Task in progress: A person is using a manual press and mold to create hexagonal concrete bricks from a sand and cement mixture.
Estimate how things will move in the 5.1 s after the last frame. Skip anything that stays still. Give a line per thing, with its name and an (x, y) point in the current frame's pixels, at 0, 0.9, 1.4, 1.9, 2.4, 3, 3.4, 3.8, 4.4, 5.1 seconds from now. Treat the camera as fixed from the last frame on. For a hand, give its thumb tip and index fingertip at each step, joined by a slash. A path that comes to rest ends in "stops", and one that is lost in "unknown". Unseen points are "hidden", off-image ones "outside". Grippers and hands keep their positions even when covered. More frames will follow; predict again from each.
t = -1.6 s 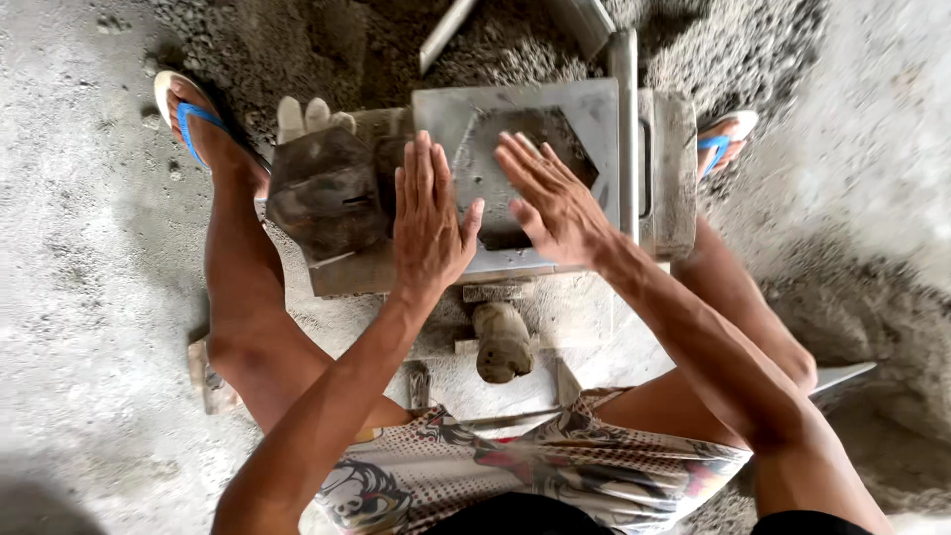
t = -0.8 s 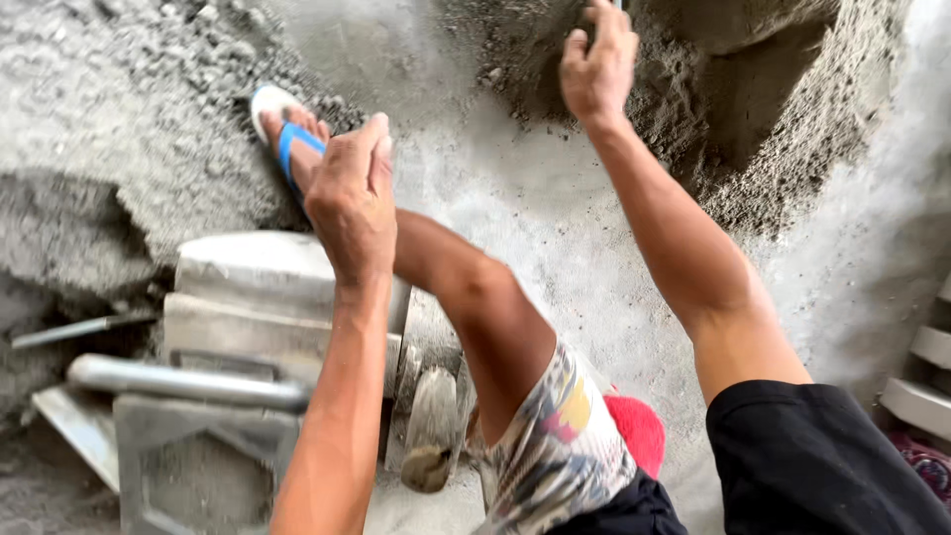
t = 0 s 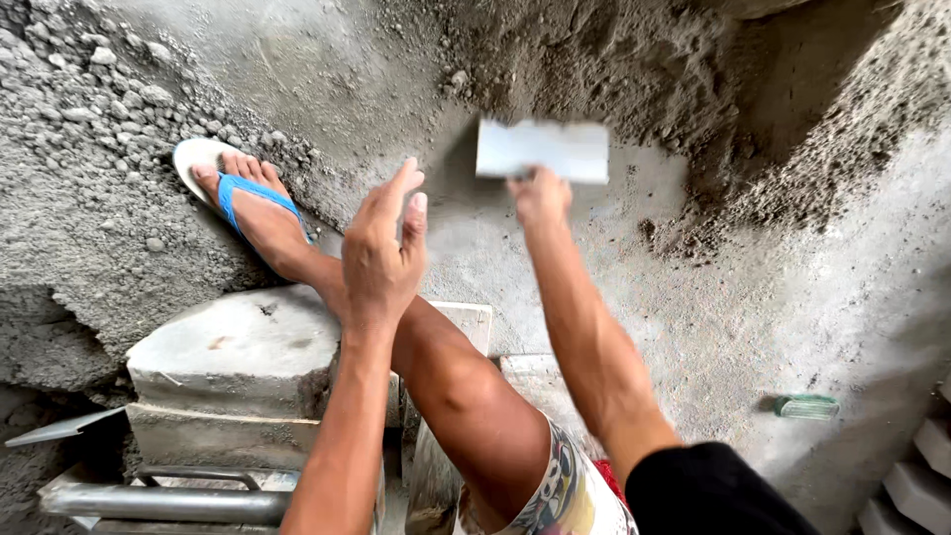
flat metal hand scraper: (542, 150) (169, 347) outside outside outside outside outside outside outside outside
left hand: (420, 197)/(413, 157) outside outside outside outside outside outside outside outside outside
right hand: (542, 164)/(549, 171) (256, 335)/(291, 310) outside outside outside outside outside outside outside/(113, 528) outside

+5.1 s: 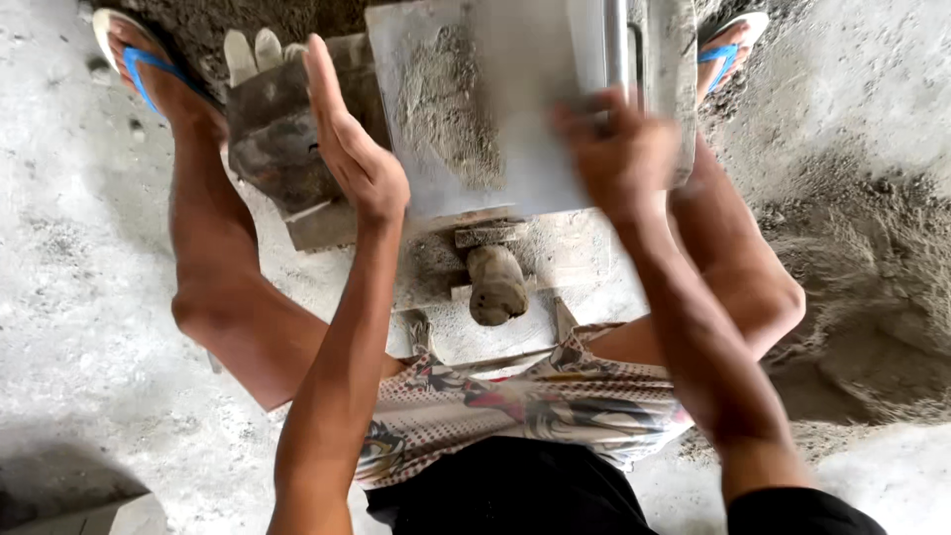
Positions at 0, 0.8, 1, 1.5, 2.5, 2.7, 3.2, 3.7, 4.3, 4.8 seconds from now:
flat metal hand scraper: (535, 104) (595, 63) (596, 108) (862, 219) (827, 302) (907, 274) (917, 193) (807, 212) (826, 150) (716, 267)
left hand: (347, 110)/(328, 45) (417, 90)/(416, 35) (414, 93)/(406, 38) (835, 131)/(870, 86) (887, 248)/(895, 236) (863, 231)/(874, 219) (855, 192)/(851, 181) (795, 162)/(785, 157) (806, 134)/(790, 126) (842, 187)/(836, 179)
right hand: (566, 101)/(573, 109) outside (613, 104)/(652, 115) (857, 242)/(884, 242) (825, 326)/(818, 313) (886, 297)/(886, 282) (915, 211)/(910, 203) (809, 217)/(795, 205) (814, 169)/(812, 157) (731, 285)/(713, 287)

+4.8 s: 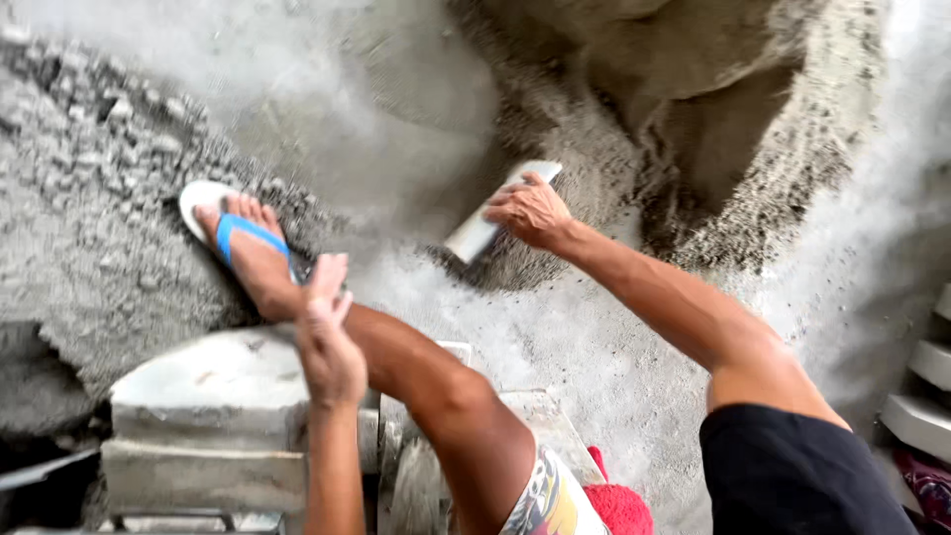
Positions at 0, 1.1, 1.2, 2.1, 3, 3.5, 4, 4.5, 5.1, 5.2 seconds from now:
flat metal hand scraper: (495, 213) (721, 214) (685, 215) (675, 192) (620, 170) (596, 113) (576, 134) (552, 159) (496, 327) (517, 354)
left hand: (302, 299)/(317, 251) (491, 227)/(484, 200) (481, 233)/(486, 202) (456, 252)/(462, 218) (424, 249)/(424, 210) (419, 234)/(426, 197) (425, 224)/(436, 190) (427, 267)/(428, 226) (374, 308)/(393, 274) (377, 305)/(391, 262)
right hand: (522, 200)/(520, 218) (729, 232)/(728, 217) (687, 238)/(700, 213) (692, 235)/(696, 200) (638, 201)/(629, 173) (628, 134)/(622, 126) unknown

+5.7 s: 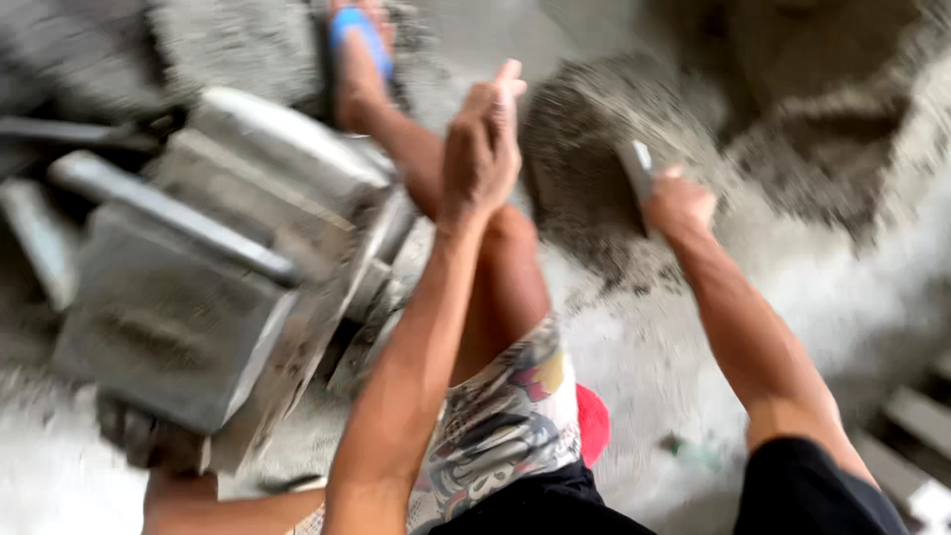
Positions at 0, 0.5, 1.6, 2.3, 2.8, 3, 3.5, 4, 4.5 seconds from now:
flat metal hand scraper: (639, 175) (602, 220) stops
dark hexagonal press plate: (149, 434) (149, 434) (137, 450) (150, 326) (101, 367) (119, 351) (159, 320) (158, 321) (154, 331)
steel pipe: (175, 217) (175, 217) (175, 217) (175, 217) (175, 217) (175, 217) (198, 222) (205, 237) outside
left hand: (494, 97)/(508, 66) (155, 357)/(157, 349) (158, 433)/(124, 430) (191, 323)/(136, 313) (146, 358)/(87, 348) (171, 344)/(111, 333) (210, 308)/(150, 301) (205, 304)/(146, 286) (194, 319)/(127, 285)
right hand: (653, 180)/(661, 178) (200, 261)/(230, 261) (143, 375)/(123, 366) (233, 233)/(247, 196) (194, 311)/(203, 308) (166, 195)/(204, 191) (251, 222)/(262, 187) (290, 246)/(276, 231) outside

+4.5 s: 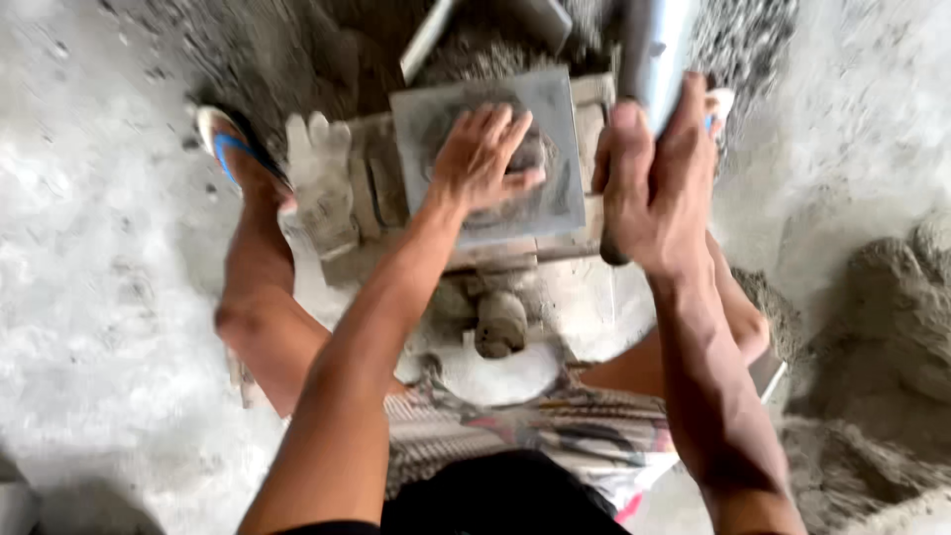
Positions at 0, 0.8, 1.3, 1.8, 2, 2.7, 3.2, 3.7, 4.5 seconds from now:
square steel mold with hexagonal cavity: (490, 160) (490, 160) (490, 160) (490, 160) (490, 160) (490, 160) (490, 160) (490, 168) (513, 221)
dark hexagonal press plate: (493, 156) (496, 154) (496, 154) (496, 154) (496, 154) (496, 154) (496, 154) (496, 154) (508, 203)
steel pipe: (649, 97) (609, 124) (520, 202) (538, 190) (526, 208) (546, 237) (523, 206) (653, 158) (651, 160)
left hand: (538, 183)/(524, 118) (484, 197)/(441, 146) (482, 196)/(444, 150) (480, 194)/(443, 145) (481, 193)/(446, 145) (477, 194)/(444, 148) (478, 194)/(443, 147) (377, 140)/(374, 142) (389, 219)/(404, 239)
right hand: (621, 147)/(646, 110) (535, 166)/(550, 162) (509, 188)/(518, 206) (503, 185)/(512, 217) (502, 195)/(508, 225) (527, 233)/(528, 267) (505, 191)/(501, 226) (636, 148)/(663, 151) (579, 102)/(571, 109)

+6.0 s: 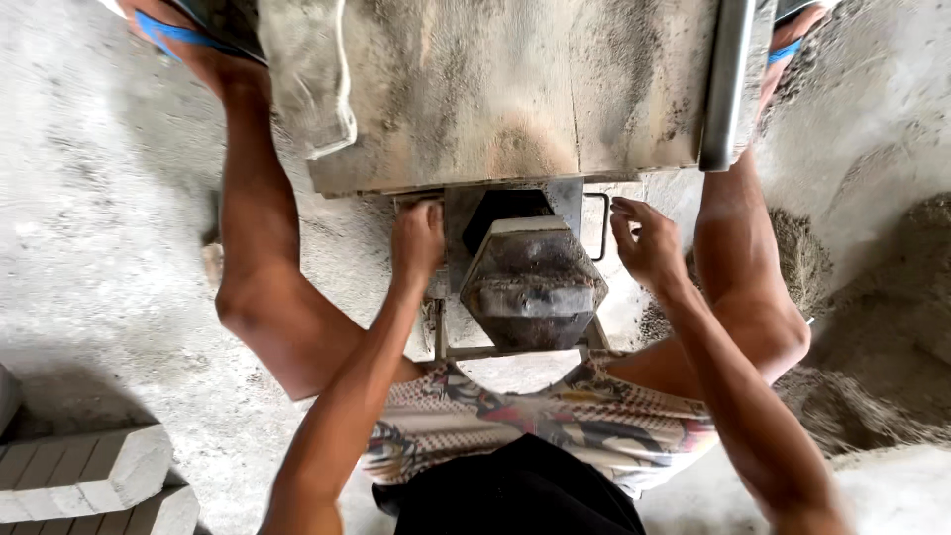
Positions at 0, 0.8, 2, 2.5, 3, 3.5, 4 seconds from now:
square steel mold with hexagonal cavity: (513, 215) (506, 243) (506, 243) (506, 243) (506, 243) hidden hidden
dark hexagonal press plate: (532, 290) (537, 283) (331, 49) (331, 49) (331, 49) hidden hidden
hexagonal concrete brick: (530, 235) (530, 235) (530, 235) (531, 248) (527, 159) hidden hidden
left hand: (431, 215)/(428, 210) (538, 307)/(529, 264) (415, 217)/(447, 224) (423, 241)/(472, 242) (359, 133)/(430, 147) unknown
right hand: (608, 224)/(612, 208) (552, 309)/(546, 274) (625, 195)/(606, 192) (603, 207)/(570, 203) (638, 96)/(587, 102) unknown

